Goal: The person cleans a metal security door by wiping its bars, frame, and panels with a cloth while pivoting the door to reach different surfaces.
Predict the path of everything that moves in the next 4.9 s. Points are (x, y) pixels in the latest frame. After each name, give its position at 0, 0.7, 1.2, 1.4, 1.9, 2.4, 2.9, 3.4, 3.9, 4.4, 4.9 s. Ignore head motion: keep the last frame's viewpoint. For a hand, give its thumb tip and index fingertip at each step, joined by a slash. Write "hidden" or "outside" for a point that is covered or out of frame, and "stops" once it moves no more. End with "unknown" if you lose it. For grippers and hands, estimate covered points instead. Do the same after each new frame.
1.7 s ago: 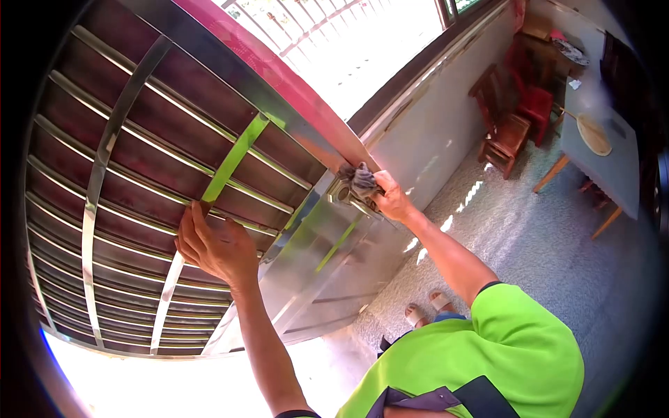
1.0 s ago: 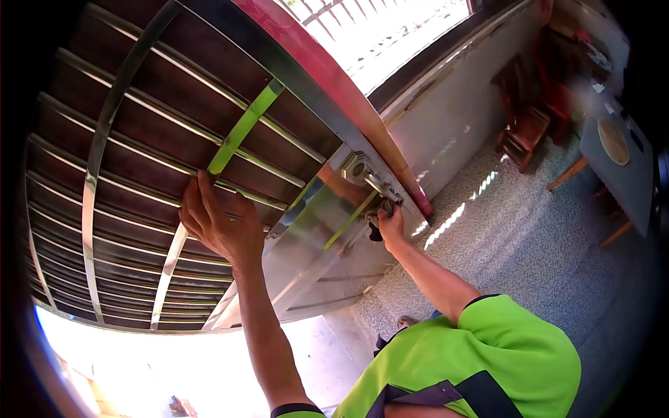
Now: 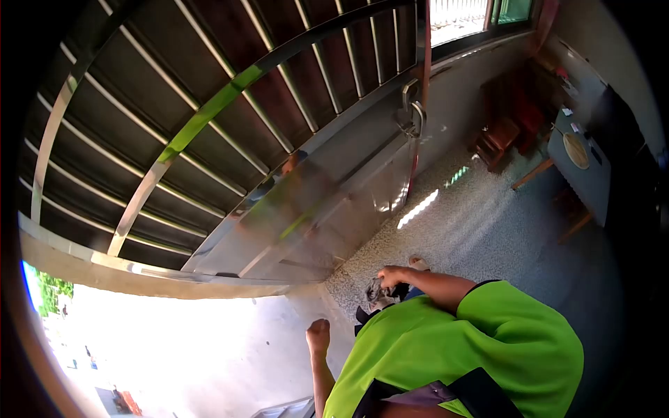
gray cleaning cloth: (380, 293) (189, 305) (258, 292) (254, 302) (83, 277) (50, 251) hidden hidden hidden hidden (345, 136)
barred steel security door: (249, 82) (249, 82) (249, 82) (249, 82) (249, 82) (256, 118) (244, 148) (262, 123) (272, 93) (259, 90) (242, 99)
left hand: (328, 319)/(325, 317) (193, 311)/(182, 301) (259, 289)/(264, 288) (239, 297)/(238, 291) (111, 257)/(92, 256) (62, 239)/(43, 244) unknown
right hand: (382, 284)/(377, 275) (332, 273)/(324, 258) (413, 269)/(410, 261) (410, 246)/(408, 239) outside outside outside outside outside outside (432, 88)/(435, 78)

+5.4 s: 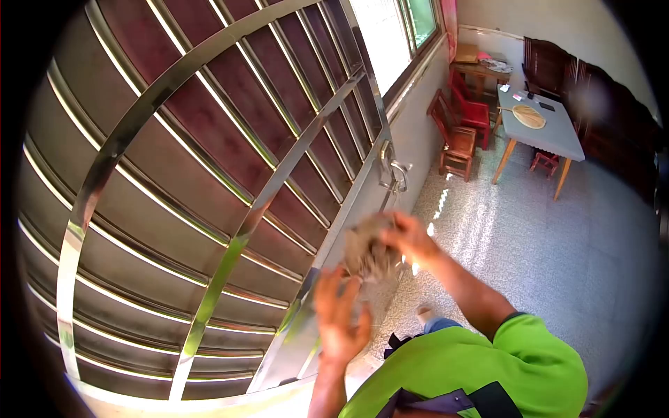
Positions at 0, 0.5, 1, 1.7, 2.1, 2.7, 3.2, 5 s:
gray cleaning cloth: (371, 249) (357, 170) (367, 180) (331, 259) (358, 210) (377, 192) (373, 198) (380, 155)
barred steel security door: (246, 232) (246, 232) (249, 207) (245, 213) (234, 234) (239, 217) (243, 206) (241, 198)
left hand: (363, 303)/(354, 276) (309, 282)/(268, 266) (210, 334)/(177, 305) (260, 325)/(237, 300) (253, 323)/(233, 303) (252, 310)/(237, 298) (244, 306)/(230, 299) (199, 307)/(198, 303)
right hand: (381, 229)/(374, 214) (359, 185)/(367, 164) (360, 186)/(373, 173) (332, 274)/(343, 249) (355, 223)/(366, 206) (374, 197)/(384, 189) (371, 202)/(380, 188) (377, 169)/(384, 154)

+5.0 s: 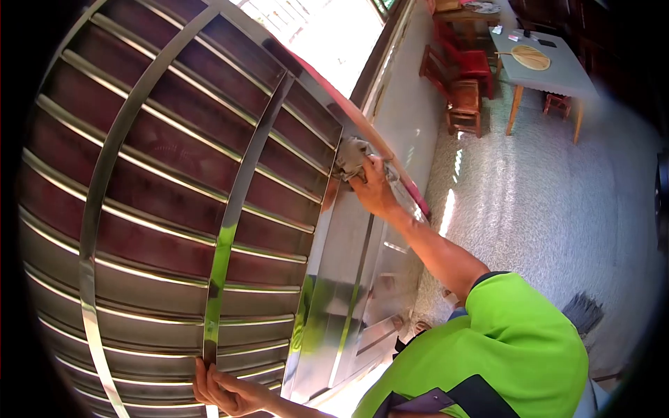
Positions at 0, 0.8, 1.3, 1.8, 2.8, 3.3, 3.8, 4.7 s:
gray cleaning cloth: (355, 160) (325, 276) (339, 388) (348, 330) (375, 284) (385, 241) (393, 199) (360, 373)
barred steel security door: (223, 246) (208, 399) (212, 383) (214, 380) (214, 322) (216, 277) (220, 237) (215, 377)
left hand: (201, 370)/(202, 363) outside outside outside outside unknown
right hand: (355, 177)/(360, 157) (324, 298)/(329, 283) (339, 394)/(331, 389) (341, 342)/(348, 331) (375, 283)/(378, 274) unknown

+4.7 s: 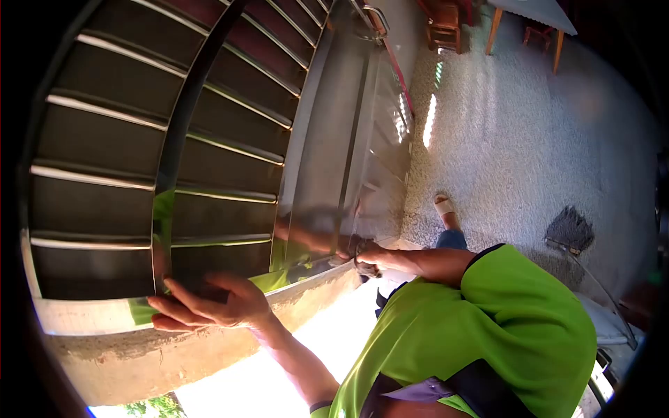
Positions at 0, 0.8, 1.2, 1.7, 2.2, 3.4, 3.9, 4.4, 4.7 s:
gray cleaning cloth: (363, 257) (250, 301) (107, 338) (309, 288) (274, 323) (265, 306) (128, 351) hidden hidden
barred steel security door: (186, 104) (182, 114) (182, 114) (182, 114) (216, 167) (189, 118) (168, 61) (194, 92) (195, 105)
left hand: (199, 276)/(167, 274) (278, 310)/(249, 312) (134, 338)/(113, 349) (320, 280)/(306, 287) (290, 323)/(270, 325) (282, 305)/(260, 305) (152, 345)/(110, 356) unknown
right hand: (356, 258)/(350, 255) (283, 309)/(261, 301) (282, 181)/(241, 176) unknown

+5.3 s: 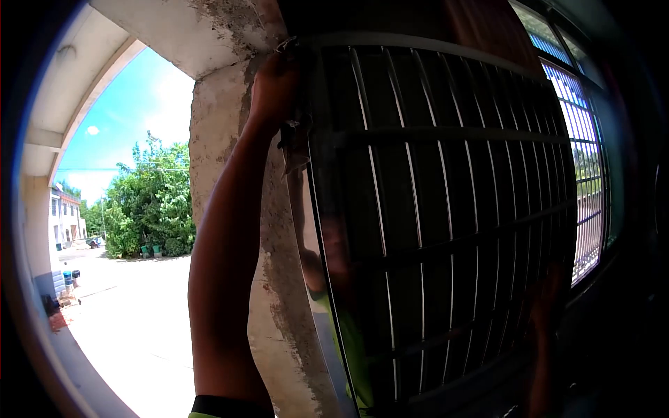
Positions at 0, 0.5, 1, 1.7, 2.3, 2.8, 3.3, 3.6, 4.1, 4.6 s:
gray cleaning cloth: (291, 69) (305, 103) (339, 107) (331, 73) (316, 68) (353, 111) (368, 155) (367, 188) (383, 255) (395, 355)
barred steel security door: (465, 329) (469, 325) (453, 324) (452, 331) (456, 336) (463, 325) (460, 320) (456, 323) (454, 320) (451, 319)
left hand: (296, 62)/(295, 54) (319, 93)/(307, 87) (363, 137)/(368, 95) (368, 74)/(360, 52) (356, 70)/(345, 52) (384, 134)/(386, 114) (388, 163)/(387, 136) (391, 195)/(387, 169) (400, 267)/(402, 238) (406, 357)/(412, 333)
right hand: (543, 281)/(552, 261) (571, 255)/(581, 244) (568, 232)/(566, 225) (565, 210)/(561, 205) (572, 212)/(568, 206) (572, 207)/(567, 206) (564, 211)/(561, 204) (565, 211)/(563, 201) (564, 212)/(563, 203) (568, 213)/(564, 208)

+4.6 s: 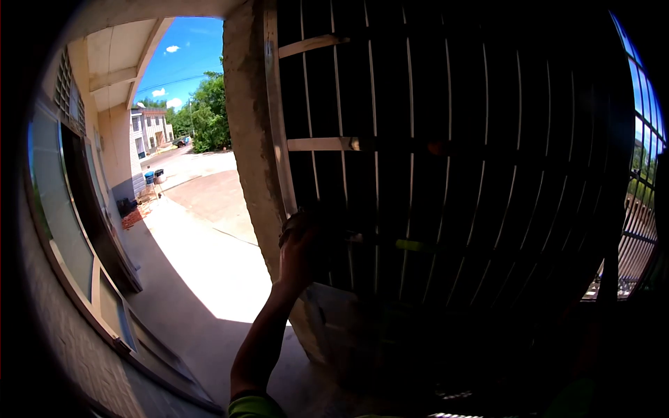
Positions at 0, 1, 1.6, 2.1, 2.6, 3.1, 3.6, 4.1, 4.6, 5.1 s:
gray cleaning cloth: (301, 226) (317, 279) (309, 264) (328, 316) (331, 288) (362, 309) (379, 303) (369, 281) (333, 184) (303, 166)
barred steel security door: (450, 249) hidden (443, 250) (445, 247) (448, 250) (461, 256) (472, 260) (464, 253) (453, 254) (451, 255)
left hand: (317, 236)/(321, 214) (320, 276)/(323, 256) (331, 272)/(321, 250) (349, 323)/(349, 306) (345, 300)/(347, 282) (385, 317)/(378, 299) (397, 313)/(397, 291) (385, 295)/(379, 273) (357, 199)/(350, 171) (321, 181)/(323, 159)

